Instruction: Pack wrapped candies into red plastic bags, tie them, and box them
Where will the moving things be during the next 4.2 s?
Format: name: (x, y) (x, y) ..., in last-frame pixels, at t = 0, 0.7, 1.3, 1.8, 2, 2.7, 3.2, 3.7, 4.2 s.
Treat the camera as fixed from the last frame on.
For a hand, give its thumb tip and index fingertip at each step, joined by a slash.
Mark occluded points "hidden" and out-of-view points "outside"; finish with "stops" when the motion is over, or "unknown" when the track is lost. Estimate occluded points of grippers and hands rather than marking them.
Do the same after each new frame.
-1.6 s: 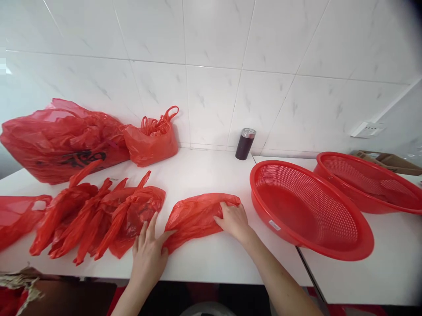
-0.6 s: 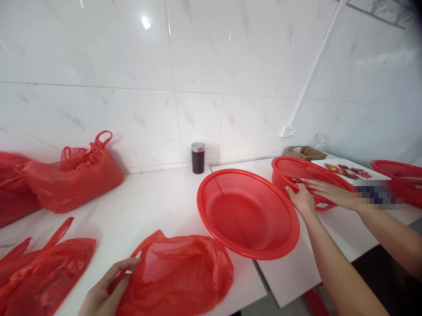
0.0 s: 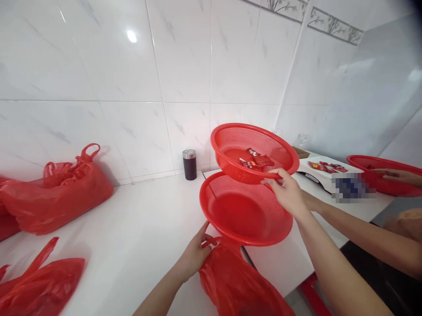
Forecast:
red plastic bag: (237, 285) (200, 287) (171, 289) (171, 287) (172, 284) (168, 271) (167, 273) (157, 273) (158, 270)
red plastic colander basket: (254, 154) (209, 216) (233, 207) stops
handful of wrapped candies: (251, 160) (251, 160) (251, 160) (216, 210) (225, 199) (217, 199) (214, 194) (156, 253) (160, 254)
red candy packet: (264, 162) (264, 162) (264, 162) (264, 162) (264, 162) (264, 162) (264, 162) (264, 162) (239, 208)
right hand: (267, 177)/(267, 176) (236, 246)/(233, 243) (225, 212)/(228, 187) (222, 217)/(217, 210) (229, 203)/(227, 202) (216, 202)/(217, 199) (214, 199)/(214, 194) (164, 253)/(158, 239) (241, 216)/(237, 209)

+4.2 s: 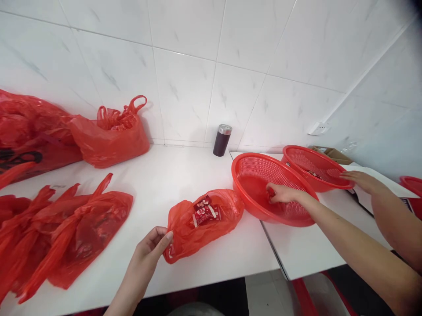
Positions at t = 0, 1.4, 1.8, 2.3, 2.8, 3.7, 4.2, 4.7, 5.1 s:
red plastic bag: (203, 223) (173, 219) (174, 228) (171, 220) (176, 218) (177, 210) (176, 203) (173, 206) (183, 202)
left hand: (174, 232)/(171, 242) (78, 183)/(89, 181) (138, 167)/(155, 169) (174, 168)/(177, 186) (162, 191)/(175, 187) (159, 194)/(160, 198) (160, 196)/(156, 193) (136, 200)/(141, 212) (171, 202)/(165, 184)
right hand: (273, 202)/(269, 195) (235, 159)/(230, 147) (206, 171)/(188, 149) (187, 179)/(183, 170) (178, 183)/(168, 181) (187, 195)/(193, 193) (192, 190)/(197, 188) (191, 191)/(203, 189) (192, 192)/(202, 189)

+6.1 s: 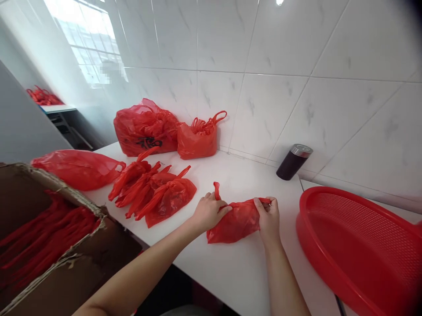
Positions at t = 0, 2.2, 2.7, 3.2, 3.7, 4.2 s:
red plastic bag: (237, 220) (177, 208) stops
right hand: (256, 199)/(264, 201) (246, 203)/(248, 203) (243, 204)/(246, 204) (246, 204)/(245, 203) (242, 206)/(242, 208) (240, 207)/(242, 209)

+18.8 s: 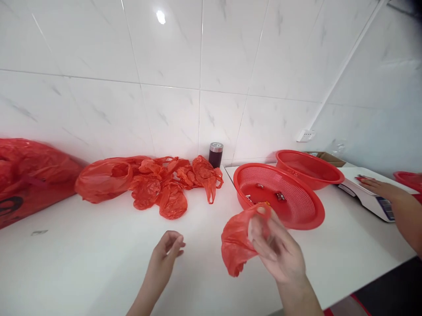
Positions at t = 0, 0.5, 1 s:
empty red plastic bag: (241, 237) (204, 254) (197, 248)
left hand: (185, 236)/(186, 239) (197, 249)/(198, 247) (144, 241)/(143, 237)
right hand: (261, 219)/(254, 214) (219, 247)/(217, 228) (255, 232)/(252, 237)

